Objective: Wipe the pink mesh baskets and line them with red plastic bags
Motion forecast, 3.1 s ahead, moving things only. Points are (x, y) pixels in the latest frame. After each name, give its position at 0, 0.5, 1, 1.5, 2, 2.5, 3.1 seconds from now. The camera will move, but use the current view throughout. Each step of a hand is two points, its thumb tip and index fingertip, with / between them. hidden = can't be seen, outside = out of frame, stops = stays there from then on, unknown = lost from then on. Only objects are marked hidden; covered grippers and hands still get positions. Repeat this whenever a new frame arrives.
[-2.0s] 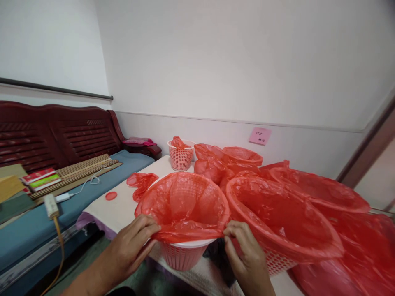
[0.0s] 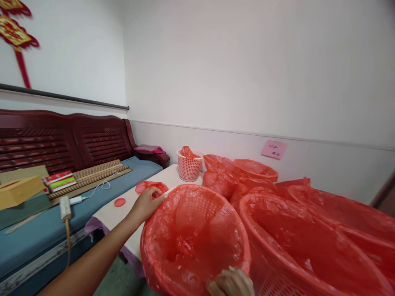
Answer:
red plastic bag: (194, 238) (196, 239) (195, 233) (196, 228) (196, 227) (193, 219) (196, 224)
left hand: (168, 196)/(162, 198) (165, 193)/(164, 199) (151, 201)/(155, 214) (157, 237)/(156, 235) (156, 242)/(151, 238) (186, 256)/(180, 258) (189, 276)/(186, 266)

